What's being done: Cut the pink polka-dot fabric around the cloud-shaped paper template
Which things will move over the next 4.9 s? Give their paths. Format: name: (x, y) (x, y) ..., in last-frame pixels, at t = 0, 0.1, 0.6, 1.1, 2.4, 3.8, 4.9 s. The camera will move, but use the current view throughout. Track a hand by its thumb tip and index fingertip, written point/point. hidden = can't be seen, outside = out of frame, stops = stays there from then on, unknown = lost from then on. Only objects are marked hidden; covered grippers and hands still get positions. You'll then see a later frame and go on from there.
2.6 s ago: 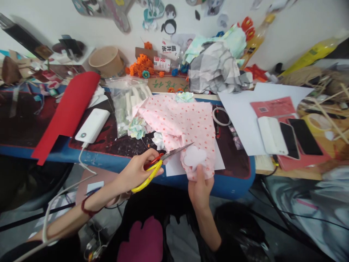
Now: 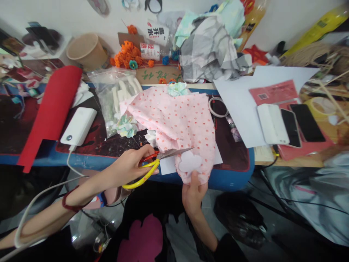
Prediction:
cloud-shaped white paper template: (190, 162) (190, 162) (189, 162) (188, 165) (186, 166) (185, 167) (181, 169)
left hand: (159, 169)/(151, 161) (159, 169)/(151, 161) (155, 179)/(149, 160) (157, 166)/(150, 158) (156, 169)/(152, 157) (153, 163)/(146, 158) (154, 162)/(148, 155)
right hand: (194, 169)/(199, 160) (194, 170)/(199, 161) (193, 170)/(199, 161) (189, 172)/(190, 164) (194, 167)/(202, 157) (192, 168)/(201, 158) (189, 171)/(190, 162)

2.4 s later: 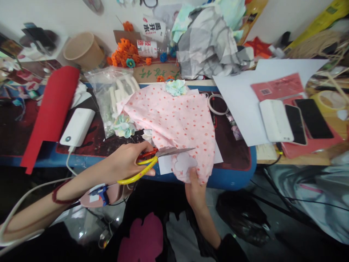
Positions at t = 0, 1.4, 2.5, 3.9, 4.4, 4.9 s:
yellow and red scissors: (155, 156) (153, 156) (156, 158) (126, 143) (58, 135) (143, 205)
pink polka-dot fabric: (176, 124) (177, 124) (176, 125) (166, 120) (143, 107) (159, 119)
cloud-shaped white paper template: (185, 165) (184, 166) (180, 169) hidden (147, 89) (153, 136)
left hand: (153, 170)/(149, 157) (151, 164)/(143, 159) (152, 162)/(146, 155) (124, 152)/(121, 123) (59, 155)/(81, 114) (141, 228)/(149, 188)
right hand: (192, 167)/(202, 156) (191, 167)/(201, 157) (188, 171)/(189, 162) (192, 146)/(192, 139) (179, 98)/(160, 96) (171, 153)/(169, 162)

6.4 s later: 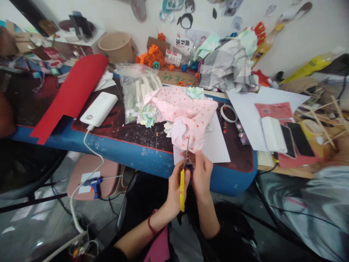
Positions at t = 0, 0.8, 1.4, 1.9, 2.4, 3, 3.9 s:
cloud-shaped white paper template: (178, 130) (181, 131) (183, 132) (186, 132) (188, 134) (183, 138) (186, 137)
left hand: (189, 169)/(188, 162) (192, 174)/(190, 165) (190, 170)/(183, 157) (193, 172)/(183, 158) (196, 177)/(182, 157) (192, 174)/(188, 166) (193, 172)/(187, 165)
right hand: (198, 151)/(185, 153) (199, 153)/(186, 154) (199, 157)/(186, 157) (197, 153)/(194, 157) stops

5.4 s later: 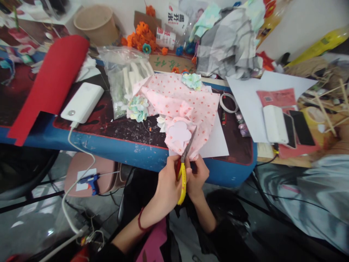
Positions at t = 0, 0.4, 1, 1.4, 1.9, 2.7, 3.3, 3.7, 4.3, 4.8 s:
yellow and red scissors: (183, 162) (180, 165) (175, 165) (178, 166) (176, 187) (179, 131) (181, 129) (182, 142) (183, 176) hidden
cloud-shaped white paper template: (179, 133) (181, 134) (174, 133) (176, 133) (188, 125) hidden hidden (177, 126) (180, 124) (177, 126)
left hand: (189, 170)/(181, 159) (184, 170)/(178, 162) (181, 170)/(172, 162) (184, 175)/(173, 161) (180, 193)/(173, 179) (192, 136)/(180, 119) (194, 133)/(181, 115) (190, 157)/(179, 130) (185, 182)/(187, 166) unknown
right hand: (186, 158)/(183, 159) (205, 148)/(210, 140) (193, 135)/(193, 138) (196, 130)/(195, 132) (205, 120)/(202, 123) (201, 123)/(201, 128) (200, 123)/(200, 127) (199, 122)/(199, 127) (200, 122)/(199, 126) (198, 125)/(195, 129)

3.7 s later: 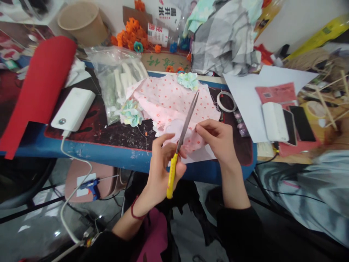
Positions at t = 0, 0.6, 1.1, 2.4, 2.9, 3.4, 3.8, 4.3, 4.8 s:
yellow and red scissors: (177, 151) (181, 185) hidden (132, 140) (156, 145) (179, 186) (143, 190) (138, 175) (141, 166)
pink polka-dot fabric: (177, 108) (176, 111) (175, 110) (180, 111) (178, 110) (181, 116) (178, 117) (176, 115) (179, 114)
cloud-shaped white paper template: (173, 130) (176, 129) (173, 131) (166, 143) (180, 155) (191, 164) (188, 166) (185, 168) (191, 178)
left hand: (186, 168)/(174, 138) (183, 191)/(185, 172) unknown
right hand: (196, 127)/(196, 131) (196, 128)/(195, 131) (194, 131)/(191, 135) (177, 149)/(181, 145) (184, 149)/(192, 151) (204, 174)/(195, 168) (190, 171)/(193, 164) (186, 167)/(196, 161) (192, 175)/(199, 172)

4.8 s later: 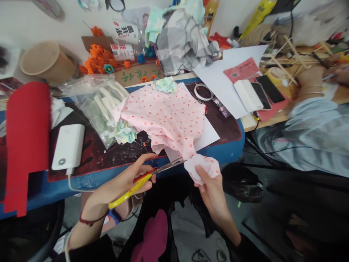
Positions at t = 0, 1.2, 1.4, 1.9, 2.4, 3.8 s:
yellow and red scissors: (151, 174) (163, 163) (167, 162) (172, 164) stops
cloud-shaped white paper template: (196, 168) (199, 173) (200, 173) (201, 175) (202, 175) (202, 180)
left hand: (156, 181)/(158, 158) (168, 168)/(169, 152) (171, 172)/(172, 149) (177, 170)/(177, 148) (178, 172)/(177, 150) (172, 184)/(178, 153)
right hand: (196, 165)/(202, 161) (198, 170)/(199, 177) (201, 171)/(203, 181) (201, 173)/(202, 180) (202, 174)/(206, 183) (204, 176)/(202, 176)

